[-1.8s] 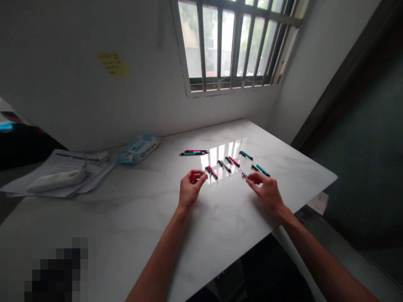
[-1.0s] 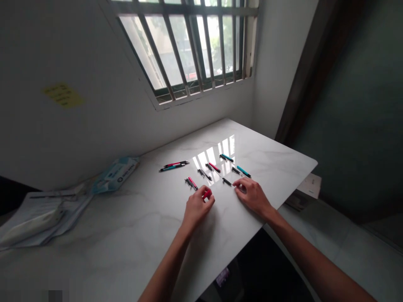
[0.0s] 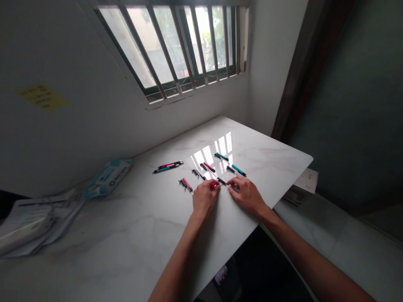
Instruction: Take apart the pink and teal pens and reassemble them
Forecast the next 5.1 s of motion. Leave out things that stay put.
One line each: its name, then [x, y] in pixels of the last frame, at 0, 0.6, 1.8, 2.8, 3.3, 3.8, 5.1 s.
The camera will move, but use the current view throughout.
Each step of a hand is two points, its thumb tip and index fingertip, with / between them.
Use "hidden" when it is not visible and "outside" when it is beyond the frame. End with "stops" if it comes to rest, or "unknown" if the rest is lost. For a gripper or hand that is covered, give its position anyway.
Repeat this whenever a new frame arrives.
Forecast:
pink pen barrel: [213, 186] [213, 182] [200, 191] [228, 182] [225, 181] [226, 181] [226, 186]
teal pen barrel: [162, 170] [162, 170] [162, 170] [162, 170] [162, 170] [162, 170] [160, 180]
black pen grip: [172, 168] [172, 168] [172, 168] [172, 168] [172, 168] [172, 168] [169, 183]
left hand: [218, 185]/[219, 186] [218, 183]/[216, 184] [192, 190]/[195, 187] [210, 196]/[210, 196] [216, 194]/[216, 194] [224, 187]/[223, 184] [163, 195]/[169, 184]
right hand: [231, 187]/[227, 186] [232, 188]/[227, 187] [207, 192]/[210, 187] [234, 185]/[236, 186] [232, 184]/[232, 185] [232, 183]/[231, 184] [231, 186]/[231, 185]

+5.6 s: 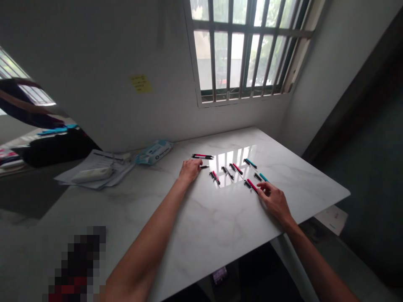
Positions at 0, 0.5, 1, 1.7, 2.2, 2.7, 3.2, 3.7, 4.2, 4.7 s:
teal pen barrel: [196, 167] [187, 181] [191, 184] [198, 187] [200, 195] [200, 190] [200, 186] [201, 189] [202, 191] [200, 193]
black pen grip: [203, 167] [191, 176] [202, 177] [201, 178] [205, 187] [202, 175] [203, 179] [203, 183] stops
small silver pen tip: [207, 167] [193, 171] [196, 172] [202, 172] [209, 167] [229, 186] hidden hidden hidden hidden
left hand: [200, 168]/[203, 166] [191, 178]/[189, 175] [203, 180]/[206, 179] [202, 176]/[204, 181] [205, 185]/[204, 194] [202, 179]/[206, 178] [206, 184]/[207, 186] [207, 193]/[202, 193] [208, 195]/[203, 195] [208, 196]/[207, 195]
right hand: [259, 189]/[258, 188] [260, 187]/[261, 187] [197, 169]/[208, 182] [201, 172]/[202, 168] [211, 163]/[213, 163] [233, 187]/[230, 189] [196, 176]/[212, 182] [200, 180]/[199, 179] [201, 184]/[197, 174] [200, 185]/[197, 176]

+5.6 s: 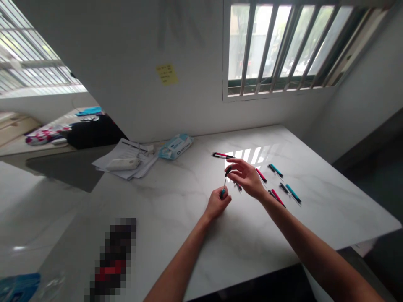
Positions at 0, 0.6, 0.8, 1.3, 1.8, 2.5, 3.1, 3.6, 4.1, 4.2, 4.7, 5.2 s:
teal pen barrel: [223, 194] [220, 190] [221, 191] [232, 195] [236, 213] [231, 202] [247, 197] [251, 198] [246, 198] [250, 207] [255, 208] [269, 209]
black pen grip: [228, 171] [263, 197] [260, 195] stops
thin pen refill: [225, 183] [221, 183] [222, 183] [235, 187] [237, 201] [244, 203] [262, 198] [263, 203] [265, 209] stops
left hand: [230, 198]/[223, 199] [230, 192]/[221, 196] [232, 193]/[223, 197] [245, 198]/[235, 202] [251, 211]/[249, 210] [248, 201]/[244, 200] [255, 200]/[254, 197] [256, 200]/[256, 199] [256, 192]/[259, 191] [252, 194]/[258, 192] [250, 204]/[247, 202] [269, 218]/[263, 215]
right hand: [227, 175]/[226, 161] [265, 201]/[263, 193] [261, 199]/[259, 191] [246, 198]/[244, 195] [241, 207]/[241, 202] [249, 210]/[245, 207] [268, 201]/[265, 201] [269, 212]/[265, 206] [266, 212]/[265, 206] [259, 219]/[260, 213] [266, 214]/[264, 212] [275, 204]/[271, 197]

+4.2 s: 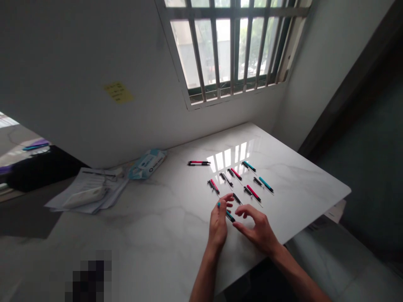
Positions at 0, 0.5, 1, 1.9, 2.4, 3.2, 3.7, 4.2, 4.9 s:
teal pen barrel: [227, 212] [231, 212] [243, 209] [241, 198] stops
left hand: [224, 199]/[232, 195] [223, 211]/[222, 208] [243, 219]/[240, 217] [238, 208]/[240, 209] [234, 207]/[237, 207] [240, 205]/[242, 207] [241, 204]/[244, 203] [241, 205]/[244, 202] [199, 164]/[200, 163]
right hand: [235, 222]/[235, 216] [240, 216]/[239, 214] [243, 204]/[242, 198] [247, 202]/[246, 202] [253, 210]/[250, 209] [258, 209]/[255, 209] stops

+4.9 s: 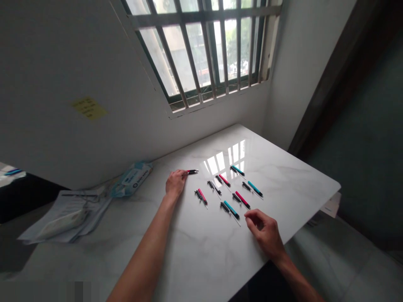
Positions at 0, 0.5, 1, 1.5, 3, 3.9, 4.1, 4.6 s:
silver pen barrel: [185, 174] [170, 192] [179, 230] [184, 232] [184, 238] [190, 241] stops
black pen grip: [192, 172] [175, 185] [185, 224] [188, 228] [188, 227] [180, 234] stops
small silver pen tip: [197, 171] [178, 181] [188, 219] [190, 224] hidden hidden hidden hidden
left hand: [186, 175]/[188, 173] [173, 193]/[173, 189] [180, 233]/[183, 227] [182, 236]/[188, 235] [188, 236]/[188, 233] [187, 239]/[187, 239] stops
right hand: [247, 218]/[245, 219] [248, 219]/[246, 219] [202, 230]/[214, 238] [181, 221]/[197, 229] [195, 233]/[208, 228] [175, 243]/[169, 218] [178, 241]/[169, 221] [177, 243]/[171, 222]

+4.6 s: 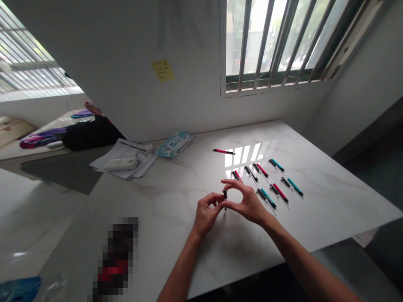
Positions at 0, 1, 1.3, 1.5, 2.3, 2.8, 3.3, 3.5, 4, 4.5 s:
silver pen barrel: [225, 206] [226, 205] [227, 204] [226, 204] [220, 196] [220, 198] [235, 195] [234, 198] [239, 198] [239, 201]
black pen grip: [225, 195] [253, 165] [251, 193] [248, 195] [251, 195] stops
thin pen refill: hidden [227, 193] [228, 191] [228, 192] [247, 190] [236, 202] [253, 196] [253, 199] [252, 201] hidden
left hand: [227, 201]/[226, 201] [229, 202]/[228, 201] [229, 202]/[228, 201] [229, 201]/[228, 200] [224, 198]/[226, 199] [234, 194]/[231, 196] [243, 197]/[242, 194] [241, 199]/[240, 198] [244, 198]/[244, 199] [240, 190]/[243, 188]
right hand: [224, 200]/[221, 182] [250, 173]/[251, 160] [254, 196]/[249, 184] [251, 199]/[245, 187] [248, 187]/[247, 188] [242, 208]/[239, 208] [257, 196]/[253, 195] [259, 202]/[255, 200] [256, 205]/[251, 203] [245, 214]/[247, 212]

